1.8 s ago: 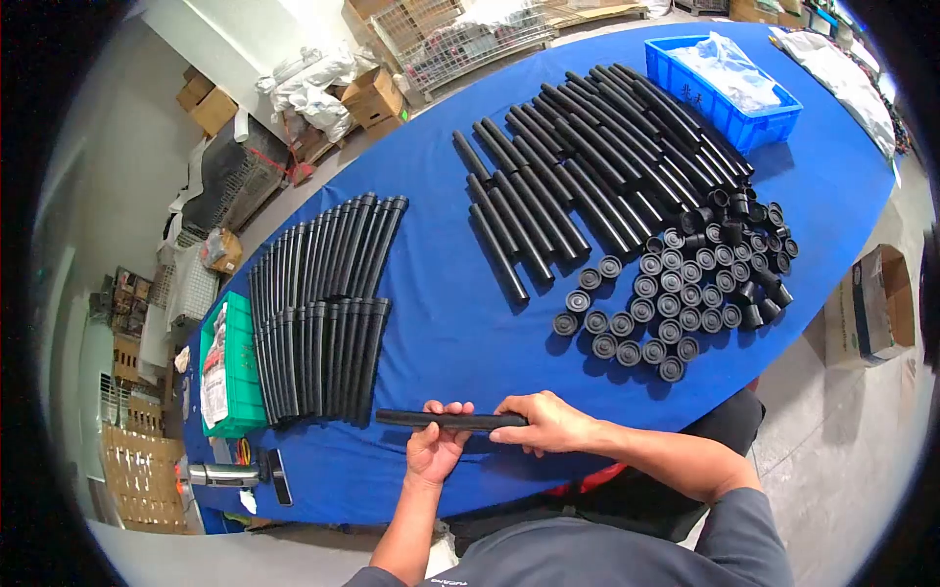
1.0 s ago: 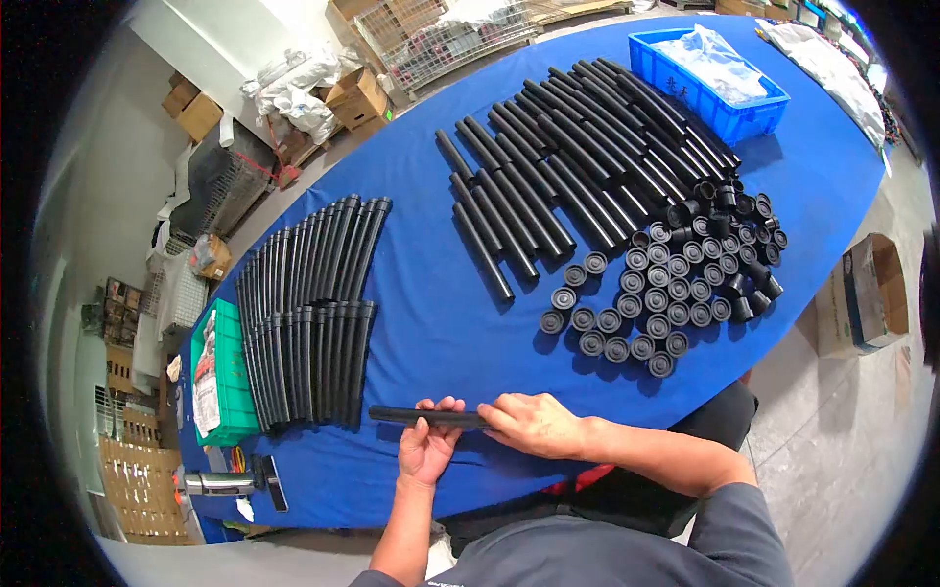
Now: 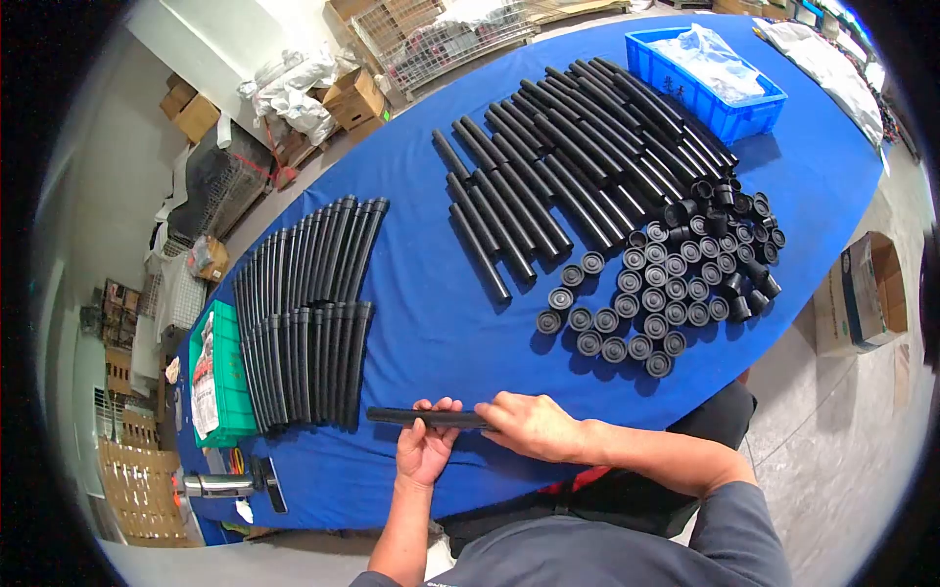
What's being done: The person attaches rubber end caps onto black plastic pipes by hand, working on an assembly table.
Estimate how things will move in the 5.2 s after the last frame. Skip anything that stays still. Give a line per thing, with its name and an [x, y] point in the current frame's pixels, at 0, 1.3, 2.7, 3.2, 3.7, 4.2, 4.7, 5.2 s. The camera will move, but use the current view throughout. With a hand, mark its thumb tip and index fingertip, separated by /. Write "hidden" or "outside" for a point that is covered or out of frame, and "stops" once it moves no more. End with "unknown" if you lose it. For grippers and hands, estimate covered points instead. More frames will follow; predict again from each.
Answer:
black plastic pipe with end cap: [441, 418] [441, 420] [436, 420] [438, 421] [449, 433] [356, 319] [285, 250] [281, 263]
left hand: [418, 423]/[425, 406] [418, 425]/[425, 406] [418, 427]/[426, 407] [414, 425]/[420, 409] [415, 446]/[406, 421] [348, 346]/[341, 329] [291, 259]/[281, 260] [286, 271]/[279, 268]
right hand: [486, 437]/[481, 408] [483, 441]/[486, 416] [483, 437]/[487, 415] [487, 425]/[488, 413] [491, 424]/[485, 410] [489, 414]/[489, 364] [497, 397]/[489, 375] [498, 396]/[489, 381]

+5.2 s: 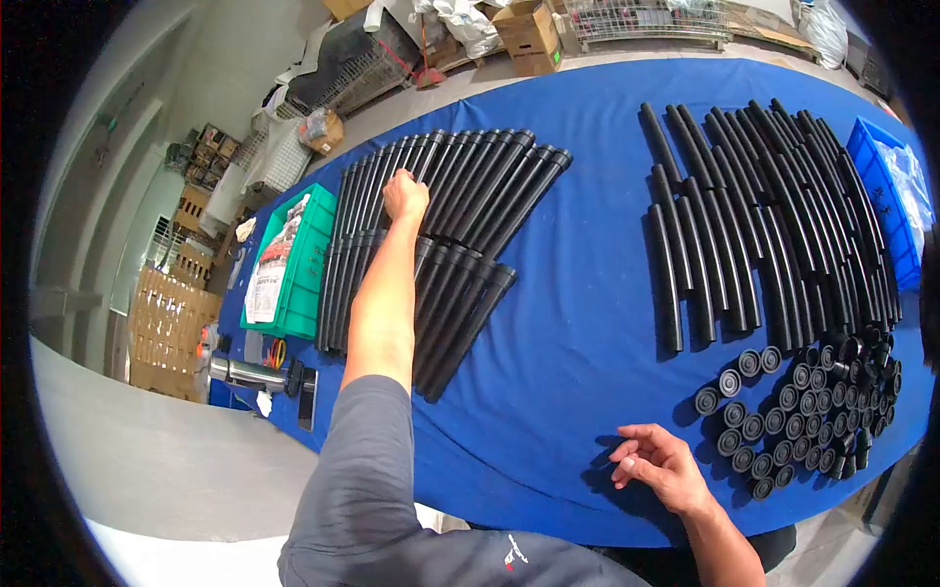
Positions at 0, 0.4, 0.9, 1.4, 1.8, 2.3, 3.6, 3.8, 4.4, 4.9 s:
black plastic pipe: [668, 276] [668, 276] [668, 276] [616, 277] [575, 368] [536, 418] [561, 488] [565, 505] [562, 509] [548, 494]
left hand: [416, 184]/[408, 177] [435, 171]/[417, 160] [671, 350]/[677, 324] [625, 294]/[612, 251] [560, 394]/[575, 352] [520, 432]/[534, 407] [531, 483]/[538, 464] [542, 509]/[547, 484] [532, 517]/[536, 488] [530, 490]/[541, 477]
right hand: [626, 459]/[620, 433] [624, 461]/[614, 441] [606, 482]/[607, 462] [605, 485]/[608, 461] [616, 490]/[624, 467] [702, 415]/[713, 388] [581, 523]/[582, 468] [583, 529]/[573, 491] [588, 532]/[577, 500] [585, 532]/[581, 488]

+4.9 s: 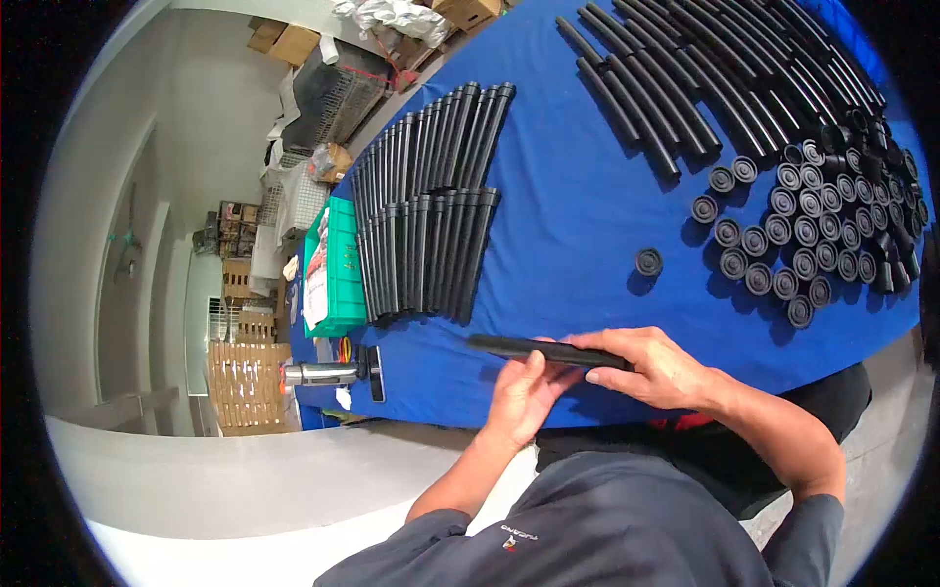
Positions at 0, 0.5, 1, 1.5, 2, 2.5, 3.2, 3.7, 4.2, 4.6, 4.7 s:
black plastic pipe: [551, 352] [574, 356] [573, 375] [561, 370] [573, 358] [570, 372] [584, 367] [520, 304] [535, 296] stops
black rubber end cap: [648, 261] [648, 261] [648, 261] [648, 261] [648, 261] [648, 261] [648, 261] [638, 276] [628, 291] stops
left hand: [539, 357]/[552, 347] [558, 372]/[548, 347] [558, 396]/[557, 370] [549, 393]/[556, 365] [572, 393]/[560, 380] [559, 384]/[551, 363] [589, 433]/[598, 403] [549, 299]/[555, 280] [557, 295]/[563, 274] stops
right hand: [592, 381]/[582, 341] [602, 377]/[587, 340] [597, 391]/[573, 354] [594, 392]/[580, 348] [606, 374]/[597, 346] [600, 391]/[573, 352] [592, 378]/[618, 353] [643, 294]/[631, 257] [625, 310]/[629, 278] [620, 308]/[621, 279] [620, 309]/[620, 280]

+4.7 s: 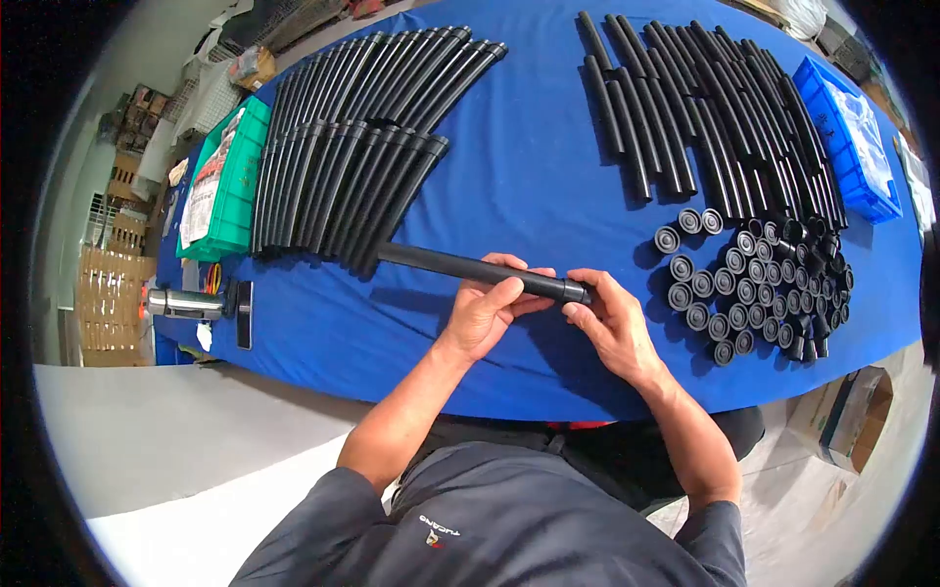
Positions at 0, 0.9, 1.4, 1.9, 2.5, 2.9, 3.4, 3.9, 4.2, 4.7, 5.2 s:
black plastic pipe: [479, 270] [479, 269] [506, 285] [505, 285] [509, 291] [510, 286] [504, 290] [503, 291] [501, 290] stops
black rubber end cap: [577, 292] [574, 298] [588, 309] [583, 308] [578, 318] stops
left hand: [514, 281]/[519, 260] [514, 283]/[523, 262] [495, 295]/[506, 265] [479, 291]/[485, 264] [479, 291]/[478, 270] [482, 285]/[487, 264] [483, 293]/[485, 267] [483, 293]/[487, 271] [482, 290]/[489, 268] stops
right hand: [568, 309]/[572, 280] [563, 314]/[570, 281] [563, 315]/[566, 296] [562, 318]/[575, 293] [561, 323]/[564, 303] [551, 333]/[564, 303] [556, 333]/[561, 312] [554, 330]/[554, 321] [555, 328]/[558, 308] [552, 334]/[559, 311] [552, 335]/[559, 310]

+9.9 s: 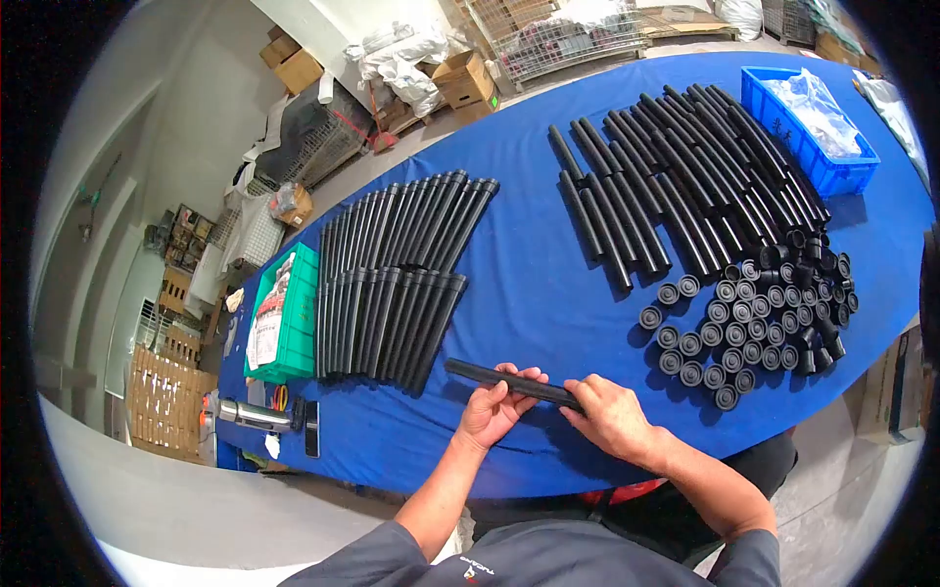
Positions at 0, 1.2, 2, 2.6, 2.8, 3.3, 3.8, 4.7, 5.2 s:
black plastic pipe: [517, 384] [511, 386] [513, 389] [513, 394] [515, 395] [520, 396] stops
left hand: [502, 385]/[511, 368] [501, 389]/[508, 373] [498, 388]/[508, 373] [500, 395]/[506, 380] [503, 397]/[507, 380] [519, 415]/[522, 413] [536, 422]/[538, 388] [524, 409]/[528, 393] [521, 410]/[527, 393]

